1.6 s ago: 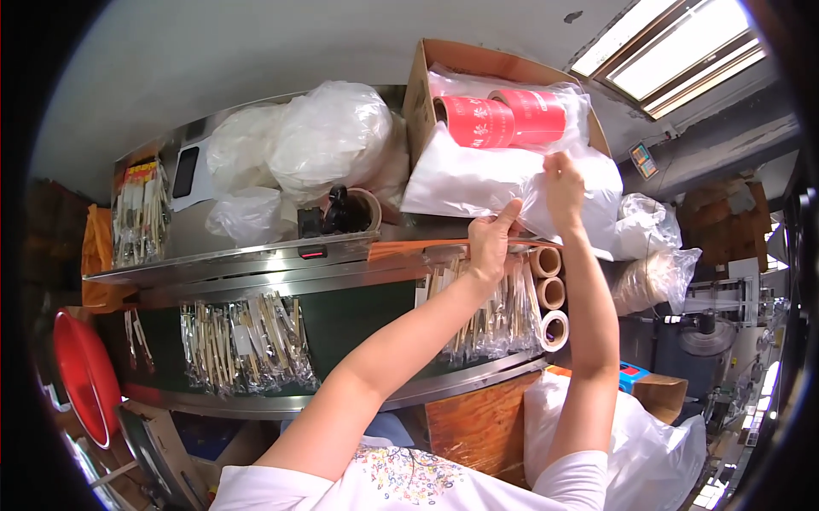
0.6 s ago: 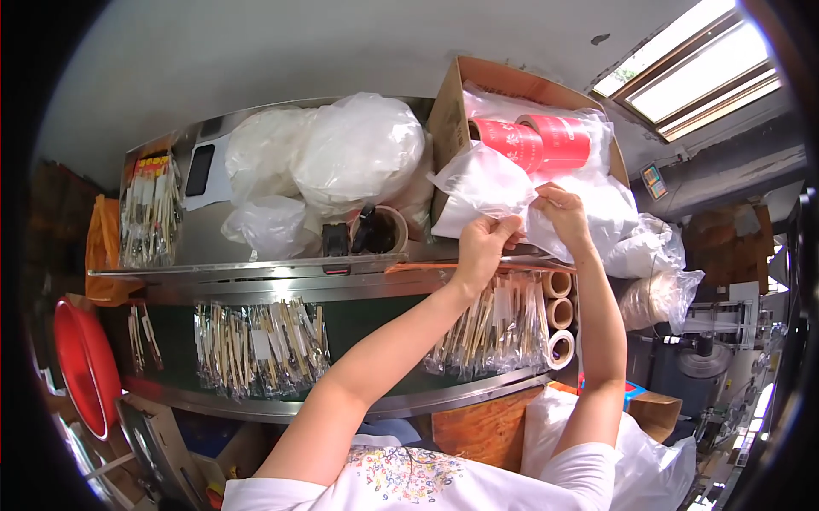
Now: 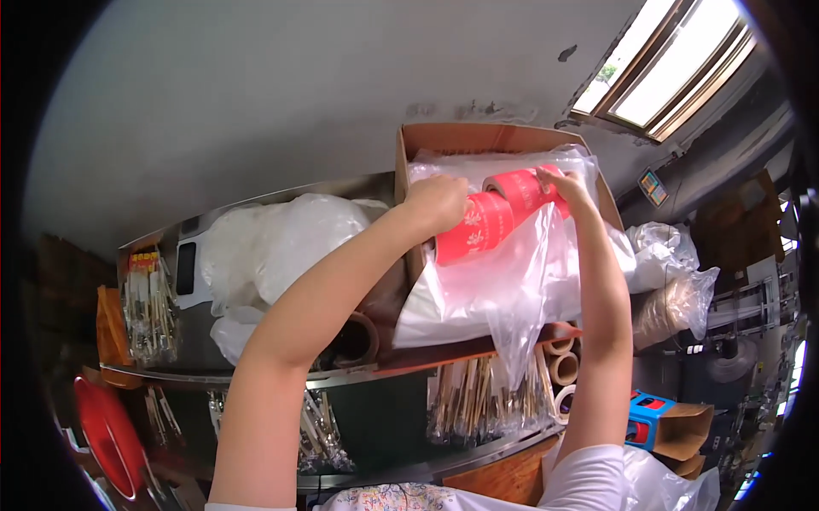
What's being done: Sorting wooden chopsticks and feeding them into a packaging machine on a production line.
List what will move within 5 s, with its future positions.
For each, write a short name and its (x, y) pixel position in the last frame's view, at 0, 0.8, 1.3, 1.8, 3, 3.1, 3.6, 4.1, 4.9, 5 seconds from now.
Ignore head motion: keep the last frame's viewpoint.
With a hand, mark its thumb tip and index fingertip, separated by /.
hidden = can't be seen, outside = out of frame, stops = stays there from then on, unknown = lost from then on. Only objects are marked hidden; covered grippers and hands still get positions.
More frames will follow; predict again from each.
clear plastic bag: (514, 275) (484, 241) (469, 260) (469, 260) hidden hidden hidden hidden hidden hidden
red printed film roll: (472, 226) (457, 201) hidden hidden hidden hidden hidden hidden hidden hidden
red printed film roll: (529, 193) (552, 213) hidden hidden hidden hidden hidden hidden hidden hidden
bunch of wrapped chopstick packs: (301, 432) (301, 432) (301, 432) (276, 426) (268, 476) outside outside outside stops
left hand: (468, 201)/(457, 185) (454, 145)/(453, 126) (206, 461)/(198, 455) (189, 422)/(174, 411) (276, 468)/(269, 457) outside outside outside outside outside
right hand: (542, 170)/(550, 176) (573, 219)/(576, 213) (403, 376)/(405, 361) (333, 397)/(367, 388) (268, 436)/(277, 435) outside/(258, 509) outside outside outside outside

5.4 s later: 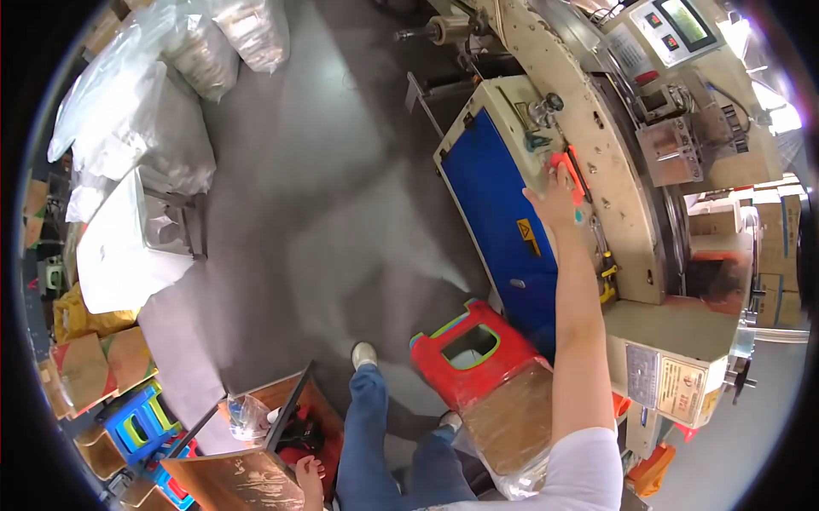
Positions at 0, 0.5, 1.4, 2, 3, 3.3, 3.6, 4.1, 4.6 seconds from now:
large bundle of wooden chopsticks: hidden hidden hidden hidden (693, 360) (729, 313) (724, 285) (714, 287) (715, 270)
small handful of wooden chopsticks: hidden hidden hidden hidden hidden (686, 356) (690, 363) (705, 355) (701, 415)
left hand: (312, 464)/(311, 460) (420, 457)/(420, 453) outside (684, 360)/(680, 360) (700, 359)/(695, 357) (734, 315)/(731, 313) (725, 289)/(723, 282) (713, 287)/(710, 282) (715, 274)/(714, 271)
right hand: (525, 193)/(552, 167) outside/(353, 498) (635, 505)/(645, 493) (677, 401)/(672, 404) (681, 394)/(680, 392) (683, 361)/(685, 358) (691, 363)/(693, 362) (701, 354)/(698, 358) (704, 406)/(701, 406)

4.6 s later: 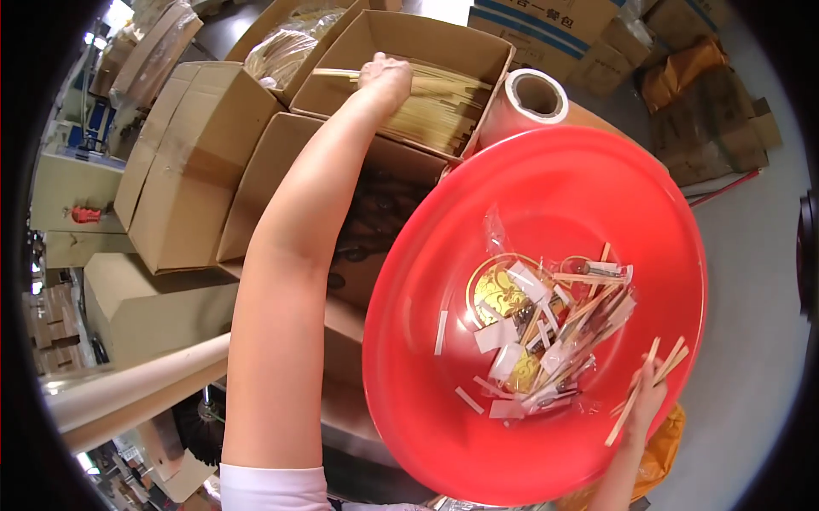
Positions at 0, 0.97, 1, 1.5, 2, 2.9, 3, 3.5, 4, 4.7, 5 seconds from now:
large bundle of wooden chopsticks: (390, 79) outside outside outside outside outside outside outside outside outside outside
small handful of wooden chopsticks: (648, 387) (611, 427) (613, 433) outside outside hidden hidden hidden hidden hidden hidden
single wrapped chopstick pack: hidden hidden hidden hidden hidden (455, 465) (460, 467) outside hidden hidden hidden
left hand: (396, 82)/(398, 79) (429, 15)/(412, 9) (449, 9)/(433, 8) outside/(583, 505) outside (385, 502)/(377, 504) (390, 503)/(383, 504) outside outside outside outside
right hand: (652, 359)/(647, 354) (632, 410)/(619, 400) (635, 416)/(621, 406) outside/(608, 503) (659, 502)/(654, 496) (458, 484)/(479, 471) (467, 475)/(480, 465) outside outside (222, 476)/(209, 468) (229, 471)/(231, 470)

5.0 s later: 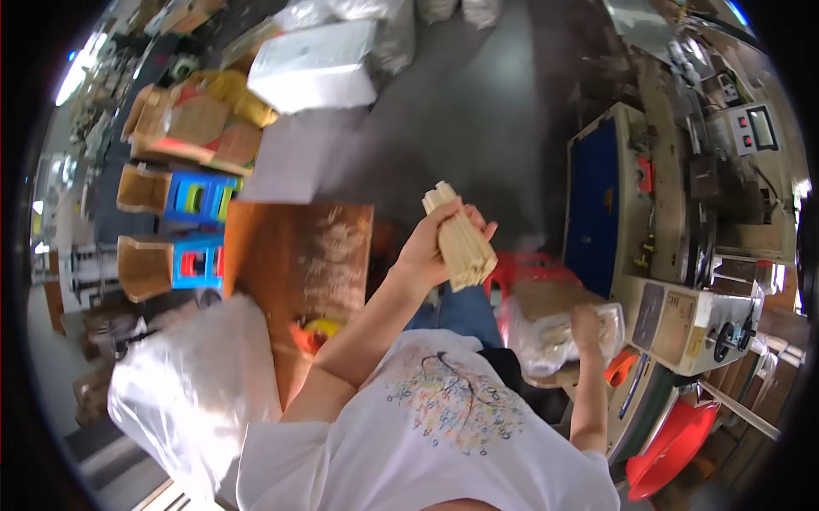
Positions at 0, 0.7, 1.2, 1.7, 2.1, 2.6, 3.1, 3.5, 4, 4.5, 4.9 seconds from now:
large bundle of wooden chopsticks: (459, 236) (550, 31) (602, 11) (651, 54) (656, 70) (639, 30) (628, 10) (637, 25) outside outside outside
few wooden chopsticks: hidden hidden (647, 38) (674, 100) (679, 90) (672, 81) (655, 46) (666, 45) (652, 30) (654, 23) (654, 23)
left hand: (463, 202)/(467, 213) (556, 27)/(557, 35) (611, 14)/(609, 18) (652, 56)/(657, 60) (658, 71)/(661, 76) (639, 29)/(639, 35) (626, 9)/(626, 10) (638, 24)/(641, 28) outside outside outside
right hand: (575, 318)/(574, 318) (560, 27)/(560, 36) (643, 48)/(642, 54) (671, 106)/(674, 113) (678, 96)/(680, 103) (675, 92)/(678, 95) (654, 52)/(658, 57) (663, 47)/(666, 51) (656, 37)/(658, 40) (636, 5)/(638, 6) outside

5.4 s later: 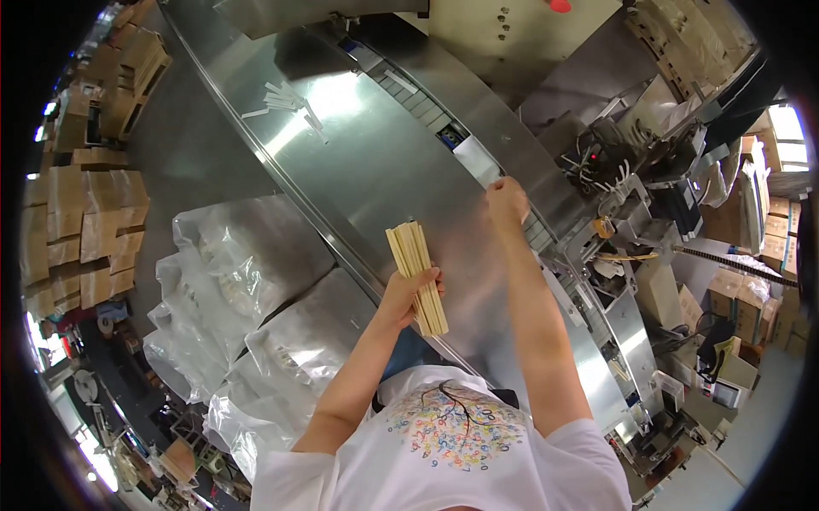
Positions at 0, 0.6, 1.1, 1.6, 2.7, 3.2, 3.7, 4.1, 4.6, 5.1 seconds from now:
large bundle of wooden chopsticks: (417, 278) (423, 250) (380, 253) (507, 331) (526, 345) (524, 338) (529, 341) (533, 343) (512, 337) (432, 326)
long white paper napkin: (477, 162) (431, 303) stops
folded white paper napkin: hidden hidden hidden (571, 438) (603, 319) (588, 301) (588, 301) (588, 301) hidden hidden
left hand: (435, 272)/(435, 267) (437, 241)/(443, 237) (393, 244)/(397, 237) (518, 332)/(517, 326) (542, 344)/(538, 337) (540, 339)/(537, 331) (544, 341)/(543, 332) (549, 341)/(549, 336) (528, 329)/(526, 325) (438, 316)/(454, 311)
right hand: (495, 185)/(501, 188) (458, 251)/(459, 249) (482, 236)/(484, 230) (551, 429)/(549, 432) (587, 308)/(593, 305) (581, 310)/(583, 308) (589, 330)/(591, 328) (579, 312)/(583, 308) (585, 306)/(588, 300) (470, 302)/(468, 292)

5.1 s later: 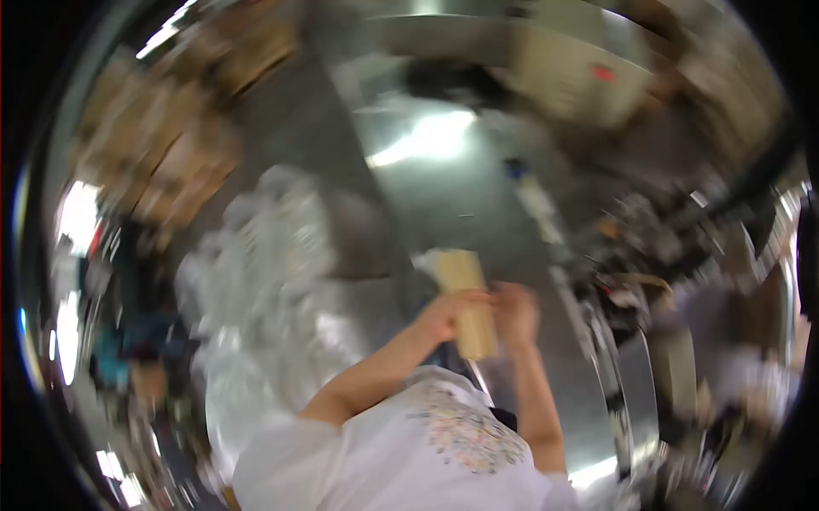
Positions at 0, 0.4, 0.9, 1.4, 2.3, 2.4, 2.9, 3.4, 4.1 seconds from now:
large bundle of wooden chopsticks: (467, 304) (434, 219) (430, 172) (430, 136) (403, 97) (400, 94) (358, 63) (351, 50) (371, 47)
paper-wrapped toothpick: hidden hidden hidden hidden (514, 135) (496, 111) (432, 60) (467, 84) hidden
left hand: (476, 295)/(490, 300) (446, 214)/(450, 216) (442, 165)/(446, 168) (438, 129)/(441, 135) (412, 90)/(417, 96) (409, 87)/(414, 92) (366, 57)/(370, 61) (357, 46)/(360, 49) (375, 39)/(380, 44)
right hand: (505, 302)/(506, 293) (471, 255)/(472, 251) (515, 147)/(516, 146) (508, 132)/(509, 131) (516, 139)/(520, 144) (497, 114)/(500, 118) (429, 66)/(433, 67) (465, 84)/(474, 85) (380, 49)/(383, 51)

